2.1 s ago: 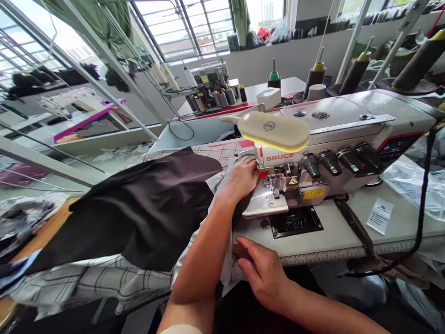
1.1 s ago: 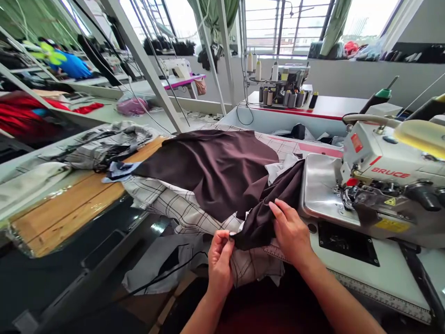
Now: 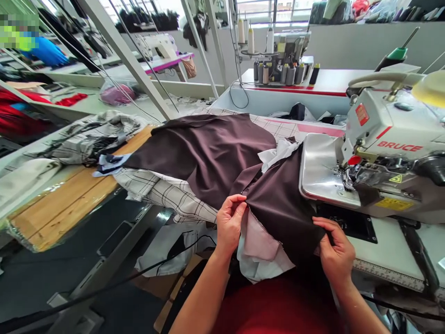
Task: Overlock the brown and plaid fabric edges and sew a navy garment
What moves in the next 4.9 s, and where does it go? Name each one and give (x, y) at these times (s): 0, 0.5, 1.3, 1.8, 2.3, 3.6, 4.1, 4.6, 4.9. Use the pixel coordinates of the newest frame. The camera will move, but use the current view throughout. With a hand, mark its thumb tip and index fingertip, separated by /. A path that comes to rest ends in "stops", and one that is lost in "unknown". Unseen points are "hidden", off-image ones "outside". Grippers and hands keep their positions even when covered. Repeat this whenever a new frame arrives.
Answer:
brown and plaid garment with pale lining: (277, 213) (277, 214) (279, 216) (272, 196) (272, 208) hidden (242, 319) (268, 299) (255, 264)
left hand: (246, 204)/(245, 198) (253, 222)/(250, 229) (254, 204)/(252, 205) (265, 241)/(269, 243) (261, 253)/(261, 258) unknown
right hand: (321, 231)/(316, 226) (323, 232)/(316, 226) (322, 236)/(315, 228) (284, 224)/(268, 217) (281, 217)/(284, 224) unknown

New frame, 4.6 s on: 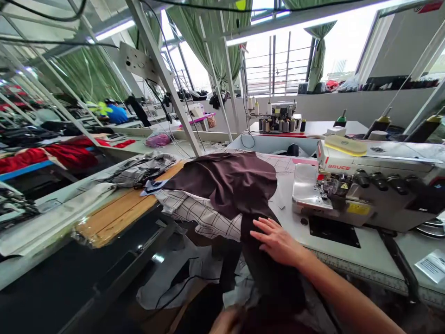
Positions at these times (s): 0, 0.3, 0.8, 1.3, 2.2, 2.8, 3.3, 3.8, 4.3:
brown and plaid garment with pale lining: (268, 274) (258, 250) (238, 209) (242, 232) (291, 217) (296, 211) (282, 221) (286, 222) (292, 216)
right hand: (264, 241)/(252, 229) (260, 246)/(250, 233) (260, 239)/(255, 231) (250, 222)/(250, 216) (305, 239)/(308, 225) (330, 242)/(337, 226) (270, 198)/(272, 203) (295, 208)/(295, 215) (291, 225)/(288, 220)

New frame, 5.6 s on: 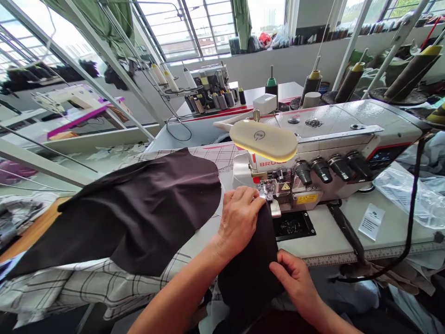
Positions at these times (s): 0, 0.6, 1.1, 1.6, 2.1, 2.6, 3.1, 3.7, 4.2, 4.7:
brown and plaid garment with pale lining: (250, 264) (256, 256) (265, 256) (242, 291) (208, 324) (251, 316) (245, 279) (233, 272) (225, 274) (186, 284)
left hand: (260, 204)/(265, 204) (264, 205)/(269, 198) (258, 229)/(268, 218) (221, 263)/(229, 249) (185, 202)/(196, 199) (223, 273)/(221, 256) (258, 210)/(265, 205) (240, 191)/(244, 191) (206, 158)/(206, 160) (101, 149)/(111, 145)
right hand: (272, 264)/(281, 277) (278, 248)/(286, 261) (273, 250)/(264, 244) (263, 272)/(269, 282) (237, 228)/(236, 229) outside (267, 293)/(276, 306) (261, 305)/(260, 316) (262, 292)/(269, 305) (256, 304)/(252, 304)

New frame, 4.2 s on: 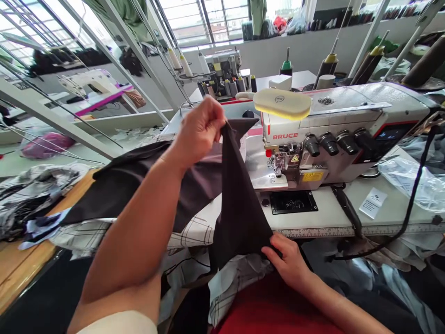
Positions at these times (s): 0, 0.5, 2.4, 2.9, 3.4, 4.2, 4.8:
brown and plaid garment with pale lining: (238, 223) (209, 221) (242, 226) (259, 205) (259, 201) (261, 209) (228, 193)
left hand: (227, 125)/(228, 126) (155, 103)/(159, 103) (223, 128)/(228, 130) unknown
right hand: (266, 248)/(271, 258) (260, 255)/(257, 254) (289, 249)/(293, 244) (291, 222)/(293, 225) (282, 204)/(279, 206) (276, 199)/(279, 207) (264, 203)/(260, 201)

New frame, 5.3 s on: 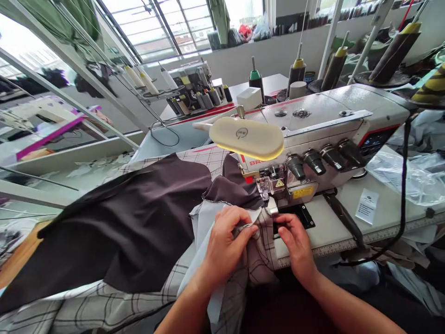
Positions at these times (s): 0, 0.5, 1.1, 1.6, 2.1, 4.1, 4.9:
brown and plaid garment with pale lining: (233, 241) (222, 240) (222, 236) (225, 234) (228, 247) (182, 244) (180, 256)
left hand: (253, 227)/(251, 230) (262, 226)/(267, 227) (268, 227)/(276, 223) (270, 225)/(278, 217) (262, 313)/(251, 289) (249, 250)/(246, 259) (258, 267)/(254, 281)
right hand: (278, 231)/(275, 226) (270, 244)/(268, 248) (273, 239)/(263, 235) (269, 234)/(261, 229) unknown

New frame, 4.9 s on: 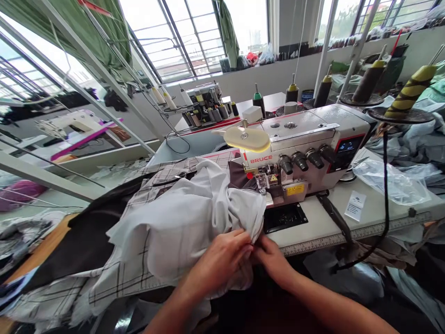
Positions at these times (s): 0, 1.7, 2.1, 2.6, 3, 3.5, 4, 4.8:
brown and plaid garment with pale lining: (191, 227) (192, 208) (199, 218) (197, 219) (197, 240) (204, 285) (192, 308) (203, 237)
left hand: (252, 242)/(248, 253) (250, 205)/(250, 212) (265, 223)/(268, 215) (210, 246)/(221, 236) outside/(258, 330) outside outside unknown

